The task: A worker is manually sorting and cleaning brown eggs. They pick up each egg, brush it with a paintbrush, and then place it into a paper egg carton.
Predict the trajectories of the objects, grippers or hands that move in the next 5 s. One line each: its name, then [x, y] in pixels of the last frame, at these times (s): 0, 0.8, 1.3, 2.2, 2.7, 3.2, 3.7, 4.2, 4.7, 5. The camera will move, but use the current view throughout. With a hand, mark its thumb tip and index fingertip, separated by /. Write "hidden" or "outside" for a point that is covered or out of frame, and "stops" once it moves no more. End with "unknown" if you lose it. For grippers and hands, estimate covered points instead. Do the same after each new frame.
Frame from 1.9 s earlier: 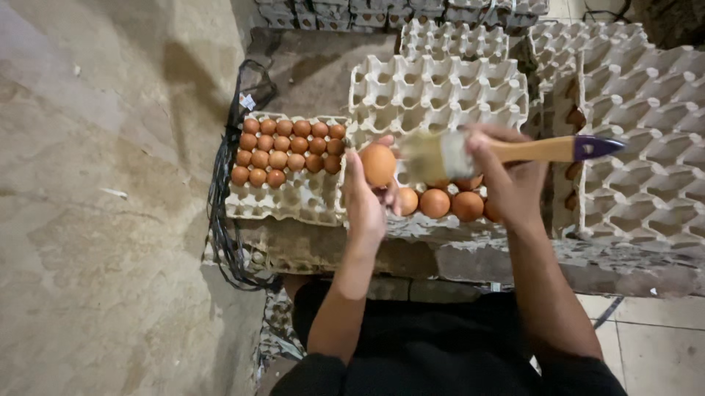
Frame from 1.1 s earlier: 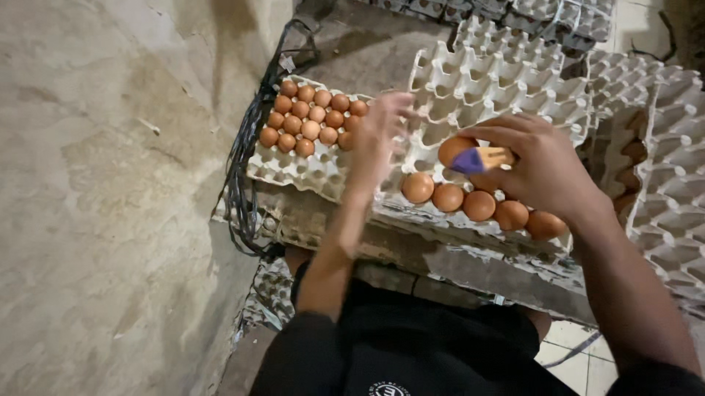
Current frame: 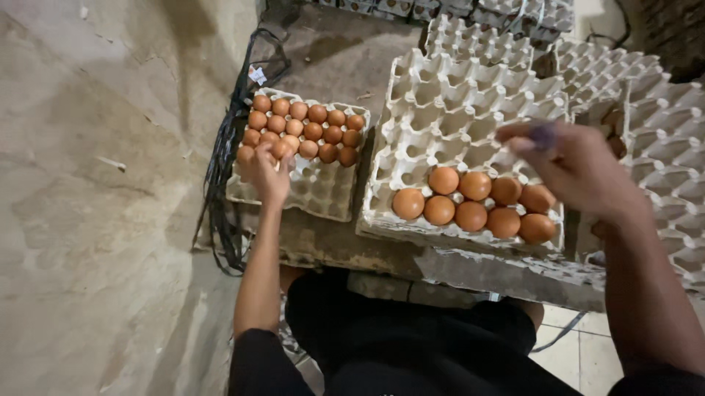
wooden paintbrush with purple tip: [548, 143] [599, 170] [597, 187] [600, 160] [542, 138] [581, 137] [677, 165] [671, 162] [631, 180] [624, 182]
brown egg: [280, 151] [444, 186] [445, 178] [549, 159] [531, 166] [536, 168] stops
brown egg: [265, 161] [265, 161] [265, 161] [265, 161] [265, 162] [264, 164] [259, 154] [430, 153] [491, 164] [486, 173]
left hand: [290, 156]/[273, 150] [431, 173]/[453, 176] [456, 183]/[447, 159] [511, 137]/[504, 119] [261, 168]/[244, 160] [277, 169]/[263, 155] [256, 159]/[244, 155] [433, 144]/[407, 104] [490, 152]/[481, 127] [508, 172]/[489, 134]
right hand: [515, 150]/[498, 145] [557, 150]/[539, 145] [582, 161]/[550, 155] [547, 193]/[557, 152] [535, 174]/[563, 173] [555, 169]/[568, 162] [660, 146]/[620, 164] [633, 152]/[611, 129] [580, 167]/[583, 149] [577, 168]/[574, 153]

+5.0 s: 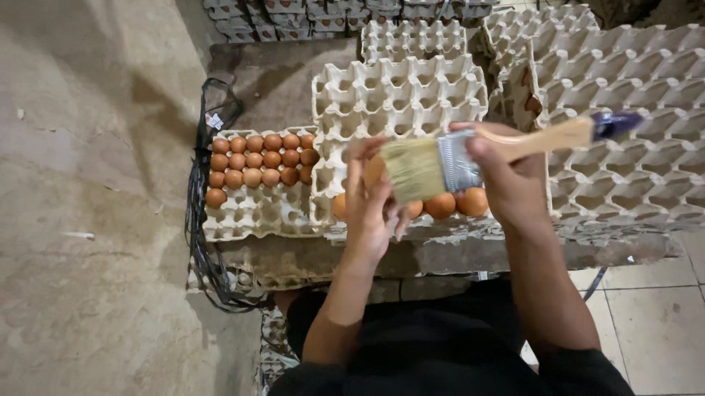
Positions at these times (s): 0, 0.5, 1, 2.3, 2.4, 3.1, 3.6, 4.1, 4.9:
wooden paintbrush with purple tip: [507, 148] [493, 143] [443, 114] [538, 130] [560, 131] [489, 135] [523, 141] [538, 128] [413, 128]
brown egg: [377, 172] [414, 143] [410, 127] [429, 151] stops
brown egg: [216, 197] [216, 197] [216, 197] [213, 203] [204, 201] [358, 154] [375, 167] [359, 169] [392, 148]
left hand: [388, 167]/[378, 134] [387, 133]/[396, 113] [359, 118]/[373, 119] [227, 199]/[206, 200] [215, 196]/[195, 197] [352, 150]/[366, 135] [344, 157]/[378, 148] [320, 158]/[359, 156] [285, 125]/[301, 116]
right hand: [461, 146]/[462, 132] [433, 176]/[433, 122] [437, 146]/[425, 103] [540, 116]/[527, 125] [538, 128]/[534, 123] [435, 158]/[450, 151] [462, 141]/[477, 140] [499, 125]/[474, 122] [410, 166]/[409, 138]

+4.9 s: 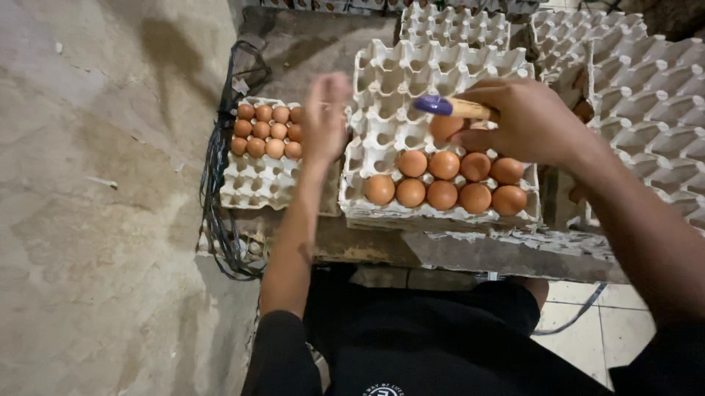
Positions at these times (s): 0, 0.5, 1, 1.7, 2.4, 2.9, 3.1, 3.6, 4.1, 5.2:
wooden paintbrush with purple tip: [468, 110] [458, 125] [470, 123] [572, 108] [531, 147] [563, 131] [550, 111] [414, 117] [405, 145] [526, 145]
brown egg: [334, 150] [334, 150] [333, 151] [293, 152] [405, 152] [385, 159] [383, 141] [376, 135] [381, 162] hidden
brown egg: [314, 150] [314, 150] [314, 150] [314, 150] [314, 150] [314, 150] [314, 150] [314, 150] [314, 150] [402, 163]
left hand: [337, 87]/[347, 82] [318, 160]/[291, 142] [343, 154]/[334, 149] [268, 154]/[284, 141] [415, 161]/[386, 110] [351, 154]/[369, 128] [348, 122]/[376, 109] [355, 110]/[369, 94] [319, 165]/[304, 146] [391, 168]/[413, 143]
right hand: [458, 149]/[460, 119] [465, 158]/[459, 135] [471, 148]/[454, 118] [546, 101]/[528, 115] [497, 140]/[499, 140] [516, 107]/[514, 102] [509, 100]/[494, 81] [397, 159]/[400, 128] [398, 178]/[402, 160] [489, 144]/[488, 132]

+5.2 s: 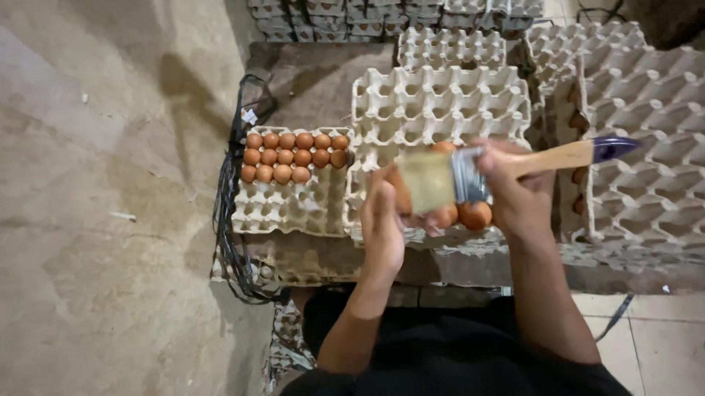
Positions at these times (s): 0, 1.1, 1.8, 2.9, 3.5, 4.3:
wooden paintbrush with purple tip: [518, 166] [467, 148] [425, 137] [529, 138] [537, 158] [535, 159]
brown egg: [399, 189] [399, 170] [412, 152] stops
brown egg: [338, 158] [338, 158] [338, 158] [312, 146] [389, 182] [375, 182]
left hand: [388, 195]/[409, 168] [358, 164]/[395, 132] [320, 137]/[311, 131] [305, 150]/[304, 144] [360, 169]/[396, 157] [365, 180]/[373, 165]
right hand: [482, 166]/[480, 155] [428, 184]/[418, 144] [429, 172]/[423, 141] [509, 139]/[491, 120] [478, 148]/[489, 134] [493, 136]/[486, 130]

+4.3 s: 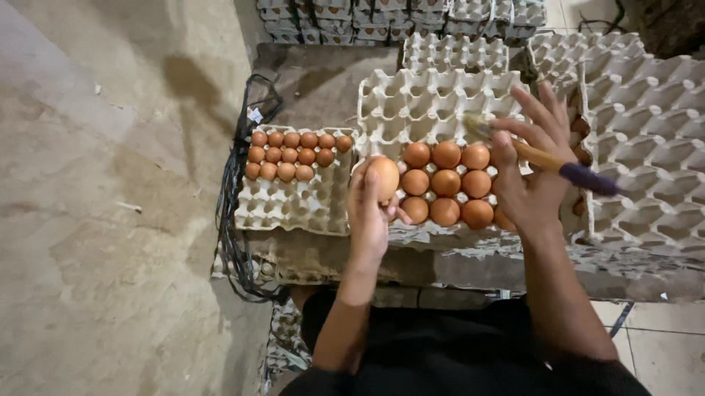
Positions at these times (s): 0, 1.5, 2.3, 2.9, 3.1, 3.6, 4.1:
wooden paintbrush with purple tip: [540, 157] [401, 142] [570, 188] [577, 183] [550, 180] [589, 179] [501, 208]
brown egg: [381, 179] [386, 155] stops
brown egg: [344, 143] [343, 141] [304, 163] [410, 187] [419, 190] [418, 189] [461, 198]
left hand: [372, 176]/[379, 162] [355, 153]/[343, 139] [293, 160]/[309, 160] [414, 181]/[404, 162] [405, 180]/[423, 168] [410, 186]/[426, 163] [451, 198]/[449, 169]
right hand: [499, 134]/[493, 128] [401, 162]/[385, 149] [544, 179]/[540, 164] [517, 173]/[539, 145] [491, 178]/[505, 150] [539, 166]/[540, 156] [465, 228]/[470, 188]

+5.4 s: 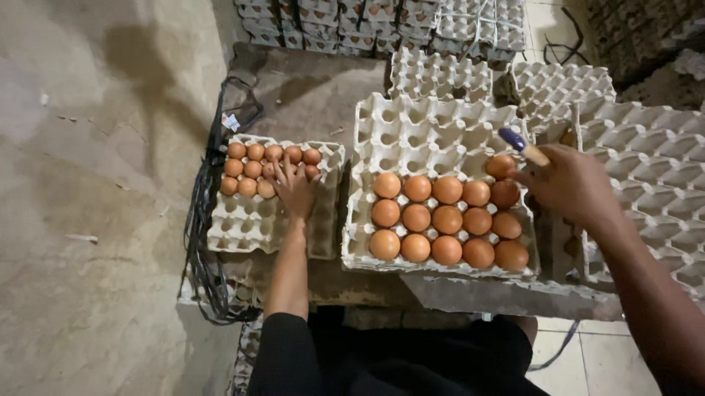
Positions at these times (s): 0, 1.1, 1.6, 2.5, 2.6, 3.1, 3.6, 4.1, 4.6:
wooden paintbrush with purple tip: [531, 152] [600, 257] [555, 254] [502, 171] [497, 150] [476, 160] [591, 184] [494, 215] [561, 236]
brown egg: [311, 173] [411, 241] [415, 242] [464, 164] [480, 161] [477, 166] [473, 160] stops
brown egg: [312, 157] [312, 157] [312, 157] [312, 157] [312, 156] [312, 152] [293, 141] [376, 220] [402, 237]
left hand: [322, 177]/[305, 165] [426, 242]/[394, 212] [415, 249]/[402, 217] [375, 156]/[390, 139] [316, 131]/[329, 123] [326, 164]/[309, 146] [291, 146]/[283, 141] [365, 215]/[377, 196] [381, 231]/[403, 207]
right hand: [513, 179]/[534, 177] [536, 232]/[548, 211] [503, 252]/[509, 228] [484, 196]/[481, 150] [484, 173]/[478, 135] [480, 180]/[466, 160] [558, 185]/[531, 180] [453, 218]/[454, 212] [500, 206]/[501, 204]

